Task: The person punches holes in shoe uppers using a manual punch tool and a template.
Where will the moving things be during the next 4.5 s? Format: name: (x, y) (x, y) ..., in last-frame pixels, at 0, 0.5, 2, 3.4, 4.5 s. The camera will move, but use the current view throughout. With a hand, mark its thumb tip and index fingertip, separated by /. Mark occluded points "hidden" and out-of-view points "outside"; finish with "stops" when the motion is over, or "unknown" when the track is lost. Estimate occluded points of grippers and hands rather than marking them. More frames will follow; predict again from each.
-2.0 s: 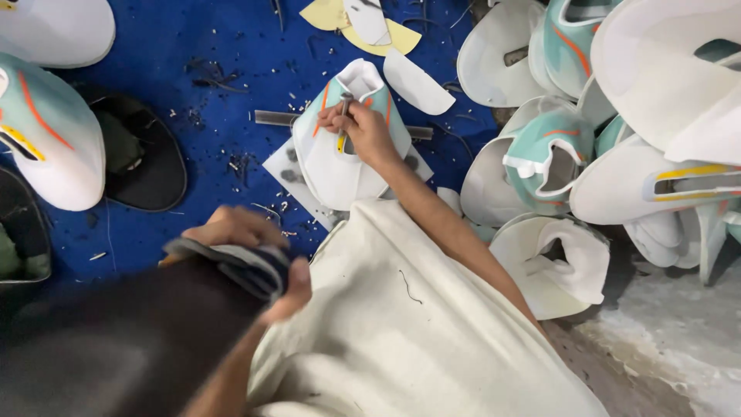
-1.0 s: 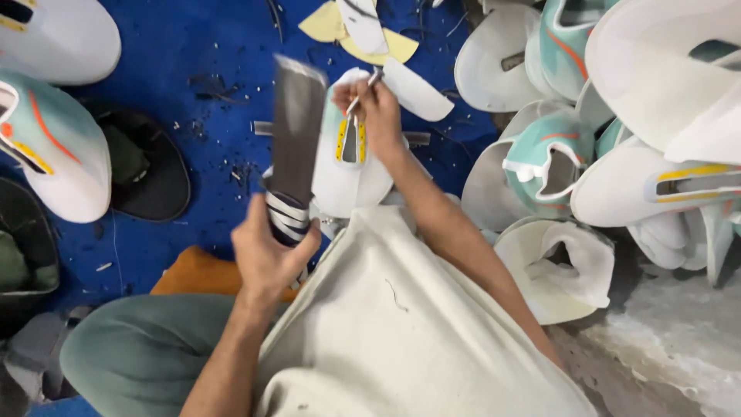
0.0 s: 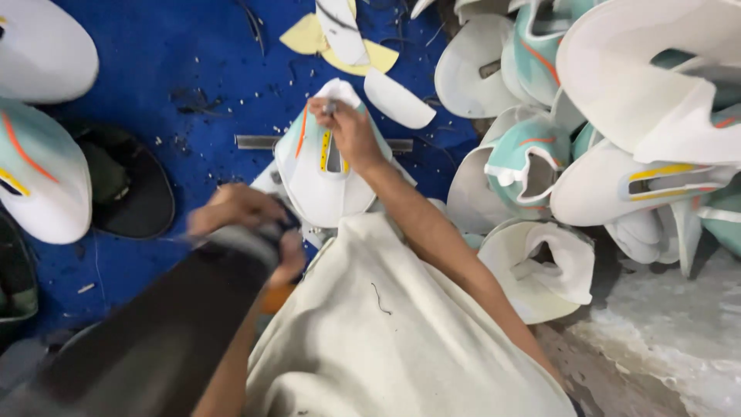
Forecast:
flat metal striking bar with wrapped handle: (174, 324) (230, 172) (263, 303) stops
small metal hole punch: (330, 111) (337, 95) (538, 196) hidden (423, 157)
white and teal shoe upper: (526, 159) (526, 159) (561, 147) (342, 152) (342, 156)
left hand: (314, 225)/(272, 208) (297, 244)/(256, 217) (133, 84)/(144, 94) (303, 208)/(330, 183) (292, 167)/(279, 162)
right hand: (320, 114)/(314, 105) (329, 90)/(329, 96) (524, 191)/(546, 174) (386, 174)/(369, 146) (422, 162)/(415, 143)

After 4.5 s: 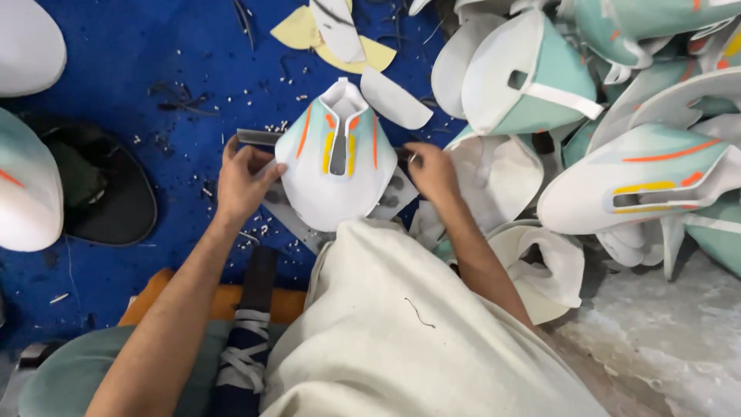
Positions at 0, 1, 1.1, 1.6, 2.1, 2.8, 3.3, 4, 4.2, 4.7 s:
flat metal striking bar with wrapped handle: (250, 319) (260, 300) (256, 299) (215, 244) (285, 208) (309, 197) (228, 317) (206, 331) (320, 185) (275, 180)
small metal hole punch: (415, 160) (345, 148) (344, 150) (351, 160) (361, 135) (361, 136) (356, 133) (359, 118) (359, 127) (361, 106)
left hand: (282, 169)/(268, 164) (270, 326)/(250, 280) (272, 317)/(251, 280) (322, 323)/(200, 242) (311, 270)/(283, 251) (318, 256)/(293, 244) (326, 264)/(302, 250) (327, 258)/(292, 240) (325, 238)/(298, 225) (331, 264)/(287, 230)
right hand: (414, 165)/(407, 145) (340, 156)/(341, 153) (342, 152)/(342, 152) (346, 165)/(341, 151) (358, 127)/(353, 133) (361, 127)/(352, 136) (349, 137)/(346, 134) (349, 122)/(347, 122) (354, 121)/(346, 115) (353, 102)/(351, 111)

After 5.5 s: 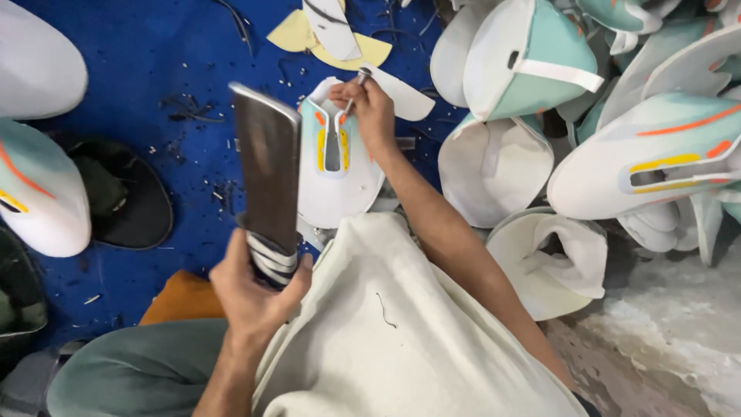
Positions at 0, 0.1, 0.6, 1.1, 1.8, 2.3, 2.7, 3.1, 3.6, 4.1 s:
flat metal striking bar with wrapped handle: (271, 185) (229, 170) (274, 187) (149, 256) (173, 234) (281, 203) (195, 324) (251, 182) (286, 184) (198, 203)
small metal hole punch: (354, 93) (350, 90) (366, 95) (316, 143) (318, 130) (326, 131) (315, 128) (325, 110) (324, 107) (323, 103)
left hand: (307, 253)/(274, 239) (300, 256)/(256, 237) (302, 248)/(272, 243) (270, 304)/(225, 283) (276, 280)/(233, 262) (303, 249)/(278, 239) (294, 251)/(253, 241) (293, 240)/(260, 226) (304, 228)/(278, 215) (281, 259)/(239, 240)
right hand: (350, 81)/(344, 94) (344, 87)/(342, 94) (377, 83)/(364, 93) (308, 147)/(306, 149) (314, 123)/(310, 127) (317, 131)/(313, 128) (306, 139)/(305, 137) (318, 100)/(312, 109) (314, 136)/(310, 124) (314, 93)/(313, 103)

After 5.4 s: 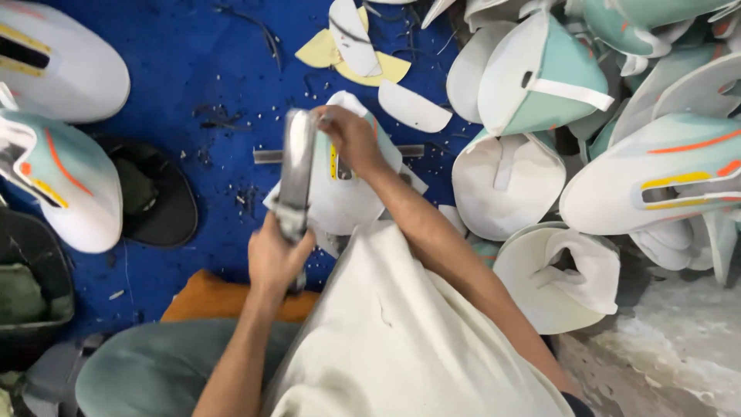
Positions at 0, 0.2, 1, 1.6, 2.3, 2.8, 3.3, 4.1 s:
flat metal striking bar with wrapped handle: (295, 185) (285, 253) (278, 299) stops
small metal hole punch: (378, 126) (383, 128) hidden hidden hidden hidden hidden (367, 142)
white and teal shoe upper: (342, 167) (346, 163) (358, 140) hidden hidden hidden hidden hidden
white and teal shoe upper: (538, 78) (538, 78) (546, 70) (303, 150) (344, 100) (341, 161) stops
left hand: (313, 229)/(290, 222) (297, 307)/(259, 301) (333, 138)/(304, 125) (257, 160)/(247, 143) (299, 108)/(309, 77) (312, 223)/(341, 199) (290, 177)/(261, 145) (289, 212)/(283, 175)
right hand: (325, 126)/(323, 125) (405, 114)/(393, 120) (563, 100)/(579, 91) (392, 199)/(383, 189) (390, 118)/(380, 83) (390, 194)/(375, 167) (412, 143)/(404, 128) (362, 149)/(359, 146)

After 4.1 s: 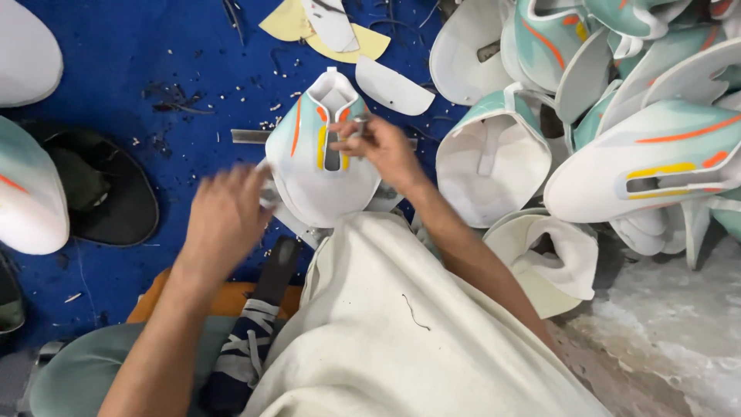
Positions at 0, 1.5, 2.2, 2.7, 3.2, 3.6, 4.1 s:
flat metal striking bar with wrapped handle: (262, 307) (270, 193) (268, 184) (307, 184) (264, 224) (262, 172) (303, 175)
small metal hole punch: (357, 130) (360, 108) (360, 97) (347, 118) (336, 135) (352, 91) (360, 91)
left hand: (275, 208)/(267, 169) (302, 255)/(278, 250) (303, 246)/(276, 236) (321, 235)/(296, 226) (323, 231)/(290, 201) (310, 239)/(278, 220) (322, 227)/(294, 202)
right hand: (351, 137)/(348, 134) (355, 109)/(353, 118) (349, 101)/(345, 109) (340, 127)/(336, 125) (334, 127)/(329, 117) (344, 86)/(340, 94) (355, 80)/(349, 79)

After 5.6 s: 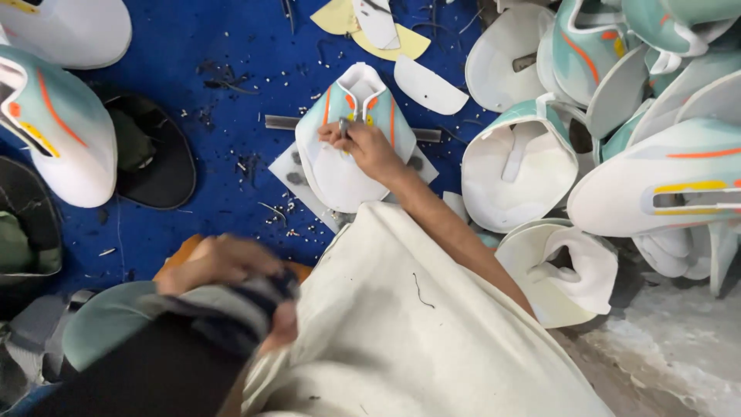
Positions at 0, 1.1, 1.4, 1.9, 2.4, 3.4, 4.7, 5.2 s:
flat metal striking bar with wrapped handle: (162, 365) (251, 158) (314, 165) (220, 251) (222, 145) (324, 134) (282, 278) (282, 278)
small metal hole punch: (344, 129) (352, 100) (350, 100) (348, 101) (358, 82) hidden (526, 160) hidden
white and teal shoe upper: (519, 166) (519, 166) (519, 166) (519, 166) (519, 166) (519, 166) (519, 166) (331, 154)
left hand: (303, 308)/(241, 266) (304, 234)/(269, 224) (318, 216)/(288, 184) (324, 216)/(292, 199) (316, 226)/(274, 195) (321, 195)/(294, 181) (237, 169)/(242, 169) (310, 161)/(304, 122)
right hand: (335, 140)/(330, 136) (349, 88)/(344, 93) (338, 126)/(336, 119) (338, 104)/(338, 107) (349, 76)/(342, 81) (338, 97)/(333, 87) (511, 145)/(516, 141) (379, 218)/(366, 193)

